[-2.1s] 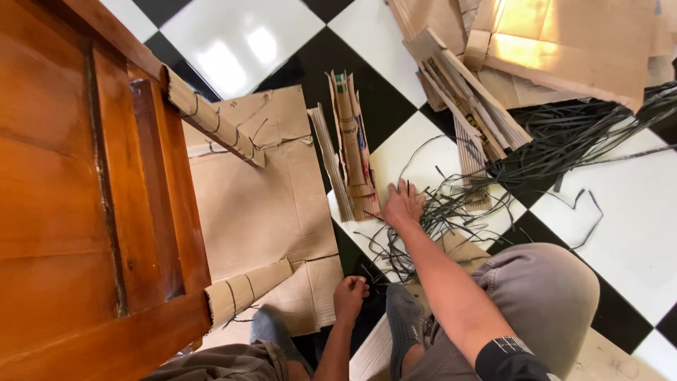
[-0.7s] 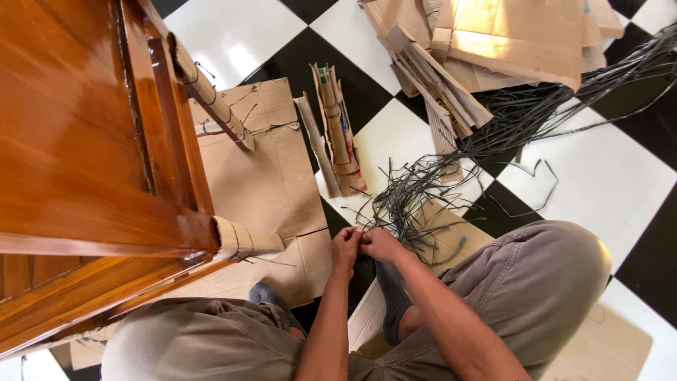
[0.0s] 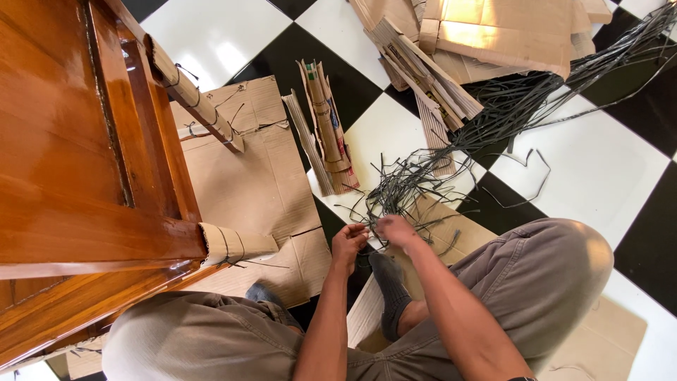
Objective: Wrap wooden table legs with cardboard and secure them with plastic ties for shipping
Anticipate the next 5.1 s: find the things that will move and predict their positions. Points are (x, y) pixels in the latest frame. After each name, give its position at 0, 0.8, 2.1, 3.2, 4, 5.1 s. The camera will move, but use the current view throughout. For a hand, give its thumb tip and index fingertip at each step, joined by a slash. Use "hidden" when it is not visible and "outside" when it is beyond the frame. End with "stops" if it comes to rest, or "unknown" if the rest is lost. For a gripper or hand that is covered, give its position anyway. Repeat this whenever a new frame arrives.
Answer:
black plastic tie: (368, 230) (368, 234) (360, 200) (284, 236) (258, 225) (263, 229)
left hand: (368, 236)/(363, 225) (364, 233)/(363, 230) (359, 200)/(364, 201) (280, 244)/(284, 246) (247, 232)/(247, 227) (254, 234)/(255, 236)
right hand: (377, 227)/(375, 221) (415, 197)/(428, 183) (356, 187)/(353, 185) (297, 224)/(302, 220) (266, 211)/(274, 215) (270, 220)/(272, 225)

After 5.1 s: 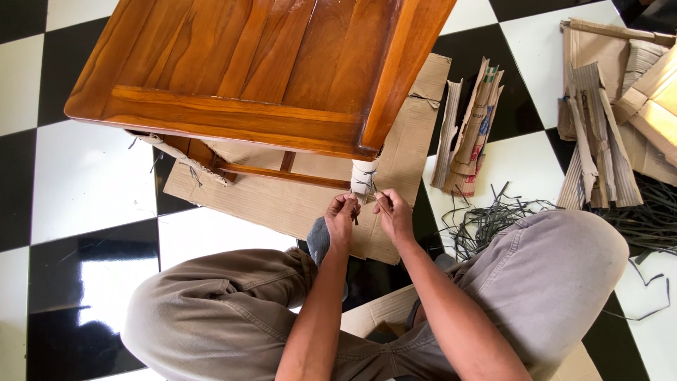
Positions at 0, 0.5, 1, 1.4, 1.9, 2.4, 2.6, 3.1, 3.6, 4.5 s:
left hand: (354, 197)/(353, 198) (358, 196)/(357, 198) (358, 199)/(356, 200) (363, 199)/(361, 200) (369, 205)/(366, 205) (371, 208)/(367, 206) (371, 209)/(368, 210) (363, 209)/(362, 206) (365, 205)/(366, 205) (365, 203)/(365, 206)
right hand: (378, 195)/(376, 200) (376, 195)/(373, 199) (377, 198)/(374, 201) (374, 204)/(373, 205) (363, 221)/(363, 223) (376, 198)/(379, 192) (365, 204)/(367, 199) (372, 207)/(366, 198) (376, 213)/(372, 206) (371, 208)/(371, 203)

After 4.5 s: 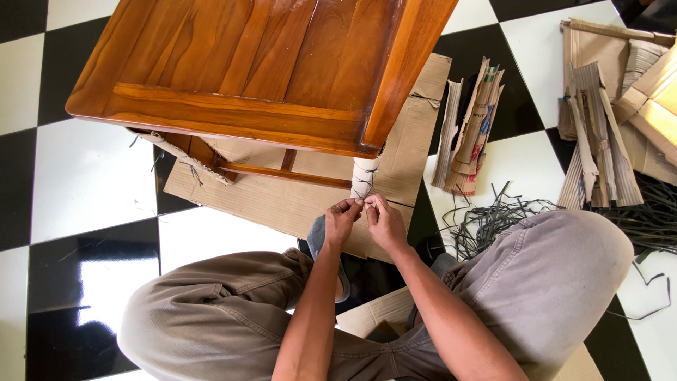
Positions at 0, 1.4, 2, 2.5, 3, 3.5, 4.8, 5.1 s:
left hand: (362, 202)/(361, 205) (355, 194)/(361, 199) (364, 206)/(364, 199) (358, 201)/(354, 198) (359, 205)/(360, 202) (362, 210)/(368, 205) (366, 201)/(370, 194) (365, 201)/(371, 195)
right hand: (367, 206)/(367, 202) (368, 202)/(369, 203) (369, 199)/(371, 202) (381, 191)/(383, 190) (391, 178)/(391, 188) (382, 185)/(383, 195) (365, 200)/(365, 200) (367, 199)/(368, 195)

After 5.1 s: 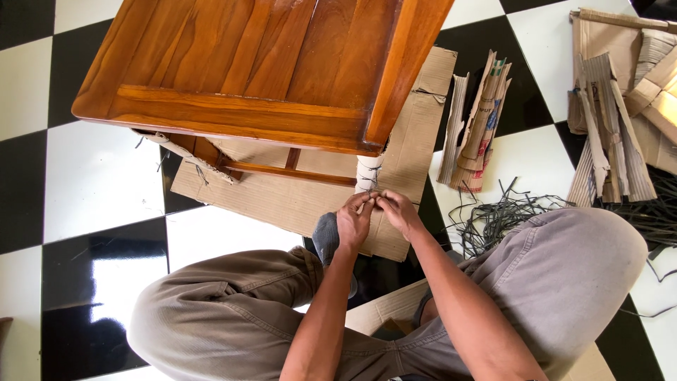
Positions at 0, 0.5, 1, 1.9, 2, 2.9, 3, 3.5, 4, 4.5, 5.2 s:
left hand: (371, 201)/(377, 195) (372, 204)/(377, 203) (369, 208)/(373, 203) (362, 197)/(361, 199) (348, 191)/(356, 191) (364, 196)/(367, 196) (364, 196)/(367, 196) (363, 196)/(365, 198) (366, 196)/(368, 194) (364, 197)/(363, 197) (354, 190)/(355, 187)

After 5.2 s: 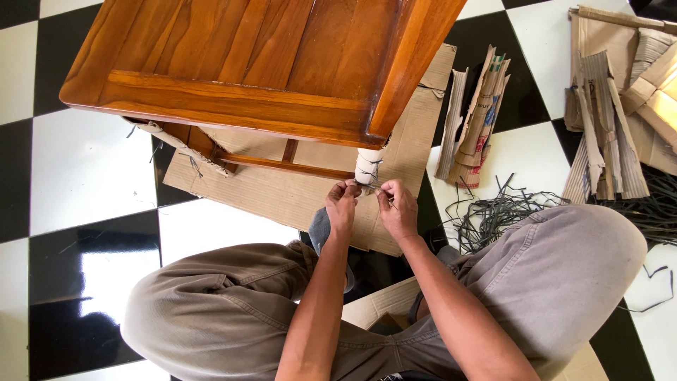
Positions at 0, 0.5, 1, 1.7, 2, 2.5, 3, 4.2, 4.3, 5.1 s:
black plastic tie: hidden hidden hidden hidden hidden hidden hidden (473, 198) (451, 203) (418, 199)
left hand: (354, 186)/(355, 183) (355, 183)/(354, 183) (356, 185)/(353, 185) (369, 187)/(367, 188) (369, 186)/(367, 189) (365, 187)/(363, 191) (388, 210)/(383, 209) (434, 218)/(432, 212) (443, 219)/(441, 206) (389, 192)/(387, 198)
right hand: (377, 191)/(384, 188) (375, 196)/(379, 197) (379, 196)/(384, 198) (374, 200)/(374, 201) (373, 202)/(373, 203) (384, 220)/(383, 222) (416, 229)/(417, 228) (470, 191)/(463, 190) (458, 192)/(450, 191) (450, 202)/(444, 208)

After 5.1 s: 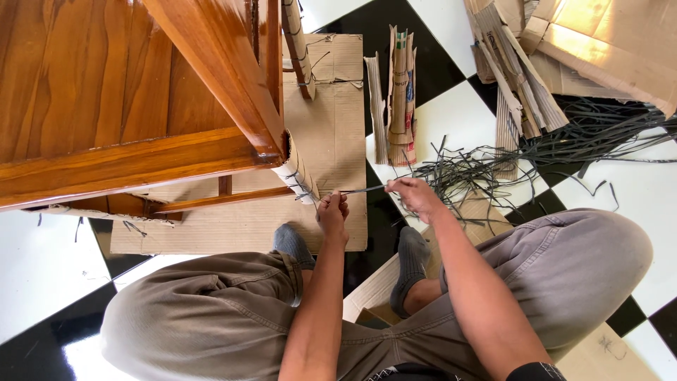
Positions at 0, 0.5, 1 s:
black plastic tie: (363, 190) (352, 193) (329, 214)
left hand: (337, 193)/(336, 198) (361, 204)/(360, 206) (320, 215)/(323, 217)
right hand: (390, 184)/(388, 191) (368, 197)/(366, 192) (339, 213)/(342, 219)

